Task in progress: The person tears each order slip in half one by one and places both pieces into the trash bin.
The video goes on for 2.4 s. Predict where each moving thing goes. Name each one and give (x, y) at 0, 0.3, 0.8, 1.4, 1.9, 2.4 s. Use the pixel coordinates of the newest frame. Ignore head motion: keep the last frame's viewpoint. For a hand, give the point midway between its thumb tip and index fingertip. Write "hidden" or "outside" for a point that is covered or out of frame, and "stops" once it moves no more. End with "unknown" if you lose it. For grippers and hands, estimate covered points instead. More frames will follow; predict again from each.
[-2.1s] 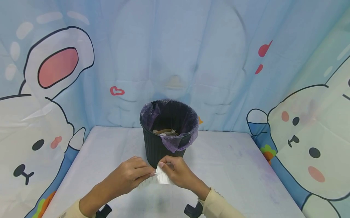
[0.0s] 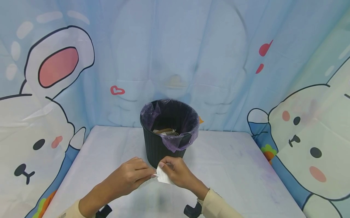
white lined paper order slip: (158, 177) (158, 178) (158, 178) (159, 178) (169, 172) (182, 134)
white lined paper slip piece: hidden hidden hidden hidden (154, 164) (157, 128)
left hand: (166, 174) (166, 174) (166, 174) (165, 173) (165, 156) (164, 123)
right hand: (169, 164) (170, 164) (170, 164) (171, 163) (176, 159) (191, 124)

